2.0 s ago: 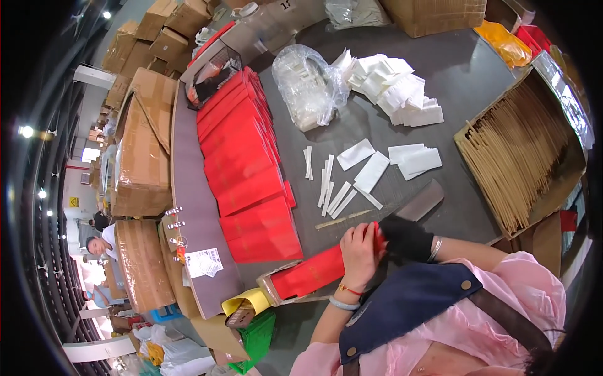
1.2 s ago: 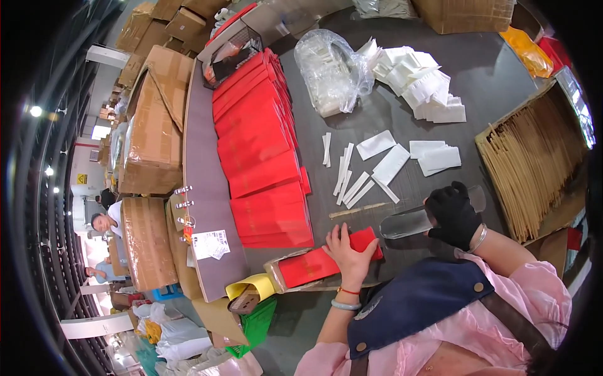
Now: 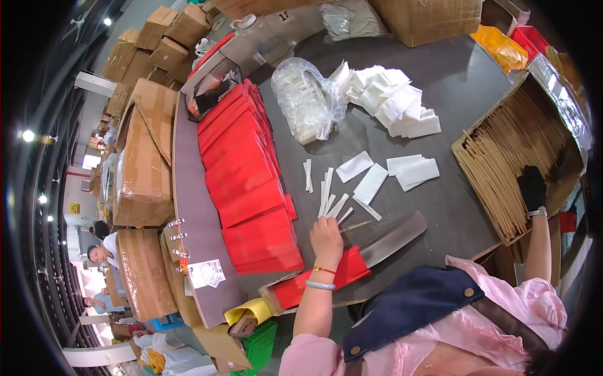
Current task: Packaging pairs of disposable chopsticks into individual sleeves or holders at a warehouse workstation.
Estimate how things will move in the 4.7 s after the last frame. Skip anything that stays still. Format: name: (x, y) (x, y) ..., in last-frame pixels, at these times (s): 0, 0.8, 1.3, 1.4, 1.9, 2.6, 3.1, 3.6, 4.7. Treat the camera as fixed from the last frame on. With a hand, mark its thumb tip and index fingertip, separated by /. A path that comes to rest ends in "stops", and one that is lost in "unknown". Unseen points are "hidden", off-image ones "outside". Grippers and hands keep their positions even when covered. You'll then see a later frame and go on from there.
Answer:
metal guide scoop: (394, 239) (394, 239) (394, 239) (394, 239) (401, 218) (393, 241) stops
red paper sleeve: (316, 280) (316, 280) (321, 281) (323, 279) (285, 262) (265, 255) stops
red paper sleeve: hidden hidden hidden hidden (331, 275) (318, 282) (314, 282) (314, 282) (323, 279)
pair of wooden chopsticks: hidden (445, 187) (391, 236) (395, 231) hidden hidden hidden hidden hidden
folded white napkin: (370, 183) (396, 231) (384, 243) (384, 243) hidden hidden hidden hidden hidden
white wrapped toothpick: hidden hidden hidden hidden hidden (339, 209) (320, 231) (325, 236) (325, 236)
left hand: (336, 225)/(334, 223) (383, 243)/(375, 236) (378, 264)/(365, 241) (380, 262)/(367, 239) (330, 252)/(334, 241) (367, 259)/(335, 243) (362, 217)/(361, 213) (369, 213)/(365, 211) (378, 270)/(366, 245)
right hand: (520, 175)/(524, 166) (476, 194)/(472, 183) (413, 226)/(411, 222) (412, 225)/(411, 220) (414, 236)/(411, 207) (396, 264)/(387, 236) (501, 174)/(505, 158) (520, 177)/(522, 168) (416, 234)/(411, 231)

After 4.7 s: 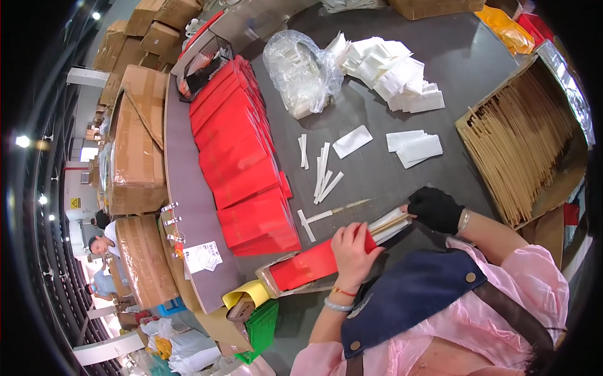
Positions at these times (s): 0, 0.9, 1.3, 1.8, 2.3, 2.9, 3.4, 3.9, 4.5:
metal guide scoop: (391, 230) (398, 217) (410, 208) (391, 221) (400, 218) (400, 218) (400, 218) (400, 218) (400, 204)
red paper sleeve: (320, 260) (314, 259) (261, 243) (261, 243) (261, 243) (261, 243) (261, 243) (261, 243) hidden
red paper sleeve: hidden hidden (313, 263) (315, 261) (314, 262) (314, 262) (317, 262) (320, 260) (300, 246)
small stack of white napkins: (415, 148) (415, 148) (415, 148) (415, 148) (385, 169) (381, 172) stops
white wrapped toothpick: (306, 226) (306, 226) (306, 226) (306, 226) (324, 203) (358, 213) (390, 223) hidden hidden
left hand: (378, 251)/(364, 225) (365, 246)/(370, 233) (364, 238)/(332, 224) (365, 238)/(332, 222) (322, 210)/(319, 210) (382, 183)/(376, 171) (380, 238)/(370, 220) (380, 244)/(368, 218) (344, 234)/(347, 226)
right hand: (417, 214)/(412, 211) (406, 233)/(398, 206) (418, 223)/(415, 194) (389, 244)/(380, 218) (403, 185)/(397, 162) (526, 165)/(529, 160) (534, 157)/(535, 148) (409, 211)/(410, 208) (413, 218)/(411, 188)

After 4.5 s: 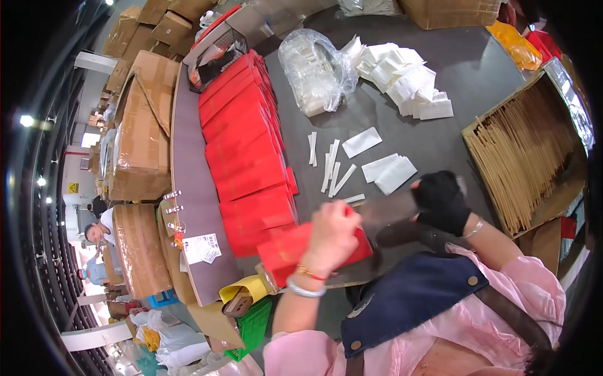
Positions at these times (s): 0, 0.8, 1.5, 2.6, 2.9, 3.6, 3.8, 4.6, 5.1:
metal guide scoop: (405, 205) (378, 235) (409, 218) (409, 218) (409, 218) (409, 218) (394, 217) (398, 222) (401, 220)
red paper sleeve: (301, 243) (265, 242) (265, 242) (265, 242) (265, 242) (265, 242) (265, 242) hidden hidden
red paper sleeve: (306, 268) (314, 260) (315, 260) (314, 261) (310, 262) (324, 256) (323, 256) (266, 241) (266, 241)
pair of wooden chopsticks: hidden hidden hidden hidden (528, 143) (394, 217) hidden hidden hidden
folded white napkin: hidden hidden (383, 175) (390, 225) (390, 225) (390, 225) hidden hidden hidden
left hand: (348, 232)/(352, 224) (353, 221)/(338, 205) (386, 191)/(380, 181) (367, 238)/(359, 224) (364, 242)/(354, 227) (381, 240)/(372, 217) (375, 238)/(382, 220) (368, 237)/(336, 220) (344, 184)/(340, 184)
right hand: (417, 220)/(416, 190) (386, 242)/(380, 214) (525, 173)/(527, 170) (522, 171)/(525, 158) (535, 166)/(536, 157) (405, 216)/(404, 208) (398, 228)/(393, 198) (399, 243)/(397, 213) (524, 181)/(531, 171)

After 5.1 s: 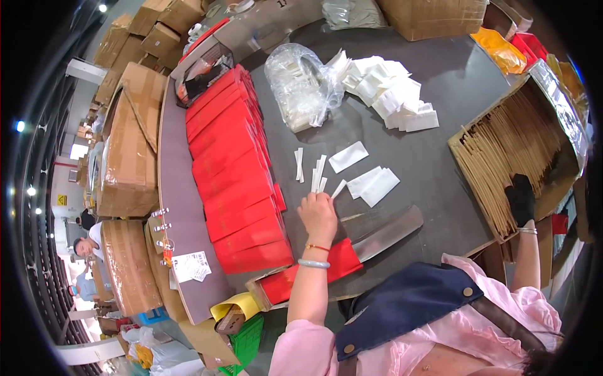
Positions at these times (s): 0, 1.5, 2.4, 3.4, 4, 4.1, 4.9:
metal guide scoop: (388, 235) (388, 235) (400, 227) (384, 233) (384, 233) (384, 233) (391, 224)
red paper sleeve: (306, 274) (313, 275) (248, 243) hidden hidden hidden hidden
folded white napkin: hidden (365, 184) (365, 184) (366, 183) (384, 233) (380, 235) hidden
left hand: (331, 200)/(327, 200) (370, 258)/(359, 232) (358, 252)/(323, 236) (359, 196)/(357, 193) (369, 248)/(365, 240) (366, 247)/(360, 234) (363, 260)/(369, 237)
right hand: (511, 184)/(516, 174) (414, 210)/(414, 209) (407, 245)/(405, 216) (507, 181)/(511, 175) (425, 218)/(413, 206) (418, 223)/(406, 215) (384, 241)/(379, 217)

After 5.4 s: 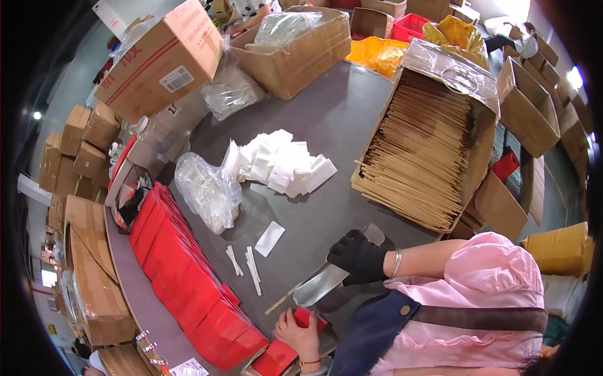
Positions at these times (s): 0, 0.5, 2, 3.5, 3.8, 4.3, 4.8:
metal guide scoop: (334, 273) (341, 274) (336, 289) (332, 268) (332, 280) (324, 292) (324, 292)
red paper sleeve: (283, 350) (284, 348) (220, 330) stops
folded white napkin: (269, 239) (269, 239) (306, 257) hidden hidden hidden hidden
pile of white napkins: (300, 169) (300, 169) (300, 169) (300, 169) (300, 169) (300, 169) (288, 201)
left hand: (314, 316)/(288, 311) (317, 312)/(285, 312) (304, 268)/(294, 266) (294, 318)/(266, 312) (318, 311)/(282, 311) (300, 305)/(273, 299) (258, 283)/(257, 284)
right hand: (345, 283)/(332, 261) (353, 286)/(336, 264) (438, 172)/(437, 164) (352, 272)/(342, 248) (358, 282)/(340, 261) (316, 264)/(296, 240) (298, 226)/(287, 200)

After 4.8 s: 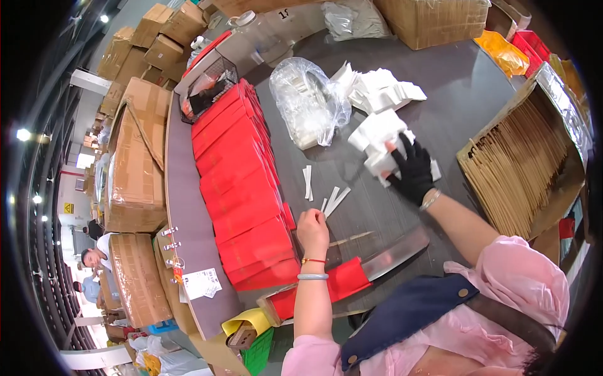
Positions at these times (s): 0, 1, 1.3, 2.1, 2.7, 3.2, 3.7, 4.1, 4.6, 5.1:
metal guide scoop: (396, 253) (396, 253) (396, 253) (396, 253) (412, 232) (403, 254) stops
red paper sleeve: (325, 287) (325, 287) (325, 287) (324, 295) (267, 258) (269, 283) stops
red paper sleeve: hidden hidden hidden hidden (330, 288) (316, 291) (318, 293) (318, 293) (318, 293) (325, 290)
pair of wooden chopsticks: hidden hidden hidden hidden hidden hidden hidden hidden (456, 191) (400, 247)
pile of white napkins: (388, 146) (380, 185) stops
folded white napkin: hidden (369, 171) (400, 249) (391, 254) hidden hidden hidden hidden hidden hidden
folded white napkin: hidden hidden hidden hidden hidden hidden hidden (376, 195) (397, 250) (389, 254)
white wrapped toothpick: hidden hidden (330, 201) (330, 201) (330, 201) (330, 201) (331, 204) (335, 219) stops
left hand: (322, 214)/(319, 215) (370, 185)/(360, 176) (390, 263)/(389, 248) (385, 273)/(371, 248) (313, 254)/(316, 246) (364, 268)/(331, 254) (332, 213)/(329, 214) (364, 212)/(360, 211) (380, 265)/(379, 262) (383, 275)/(372, 249)
right hand: (387, 175)/(389, 144) (524, 187)/(525, 176) (525, 183)/(527, 168) (417, 234)/(416, 230) (424, 244)/(429, 213) (413, 261)/(410, 235) (471, 195)/(475, 178) (518, 182)/(521, 172) (486, 203)/(482, 192) (421, 236)/(420, 230)

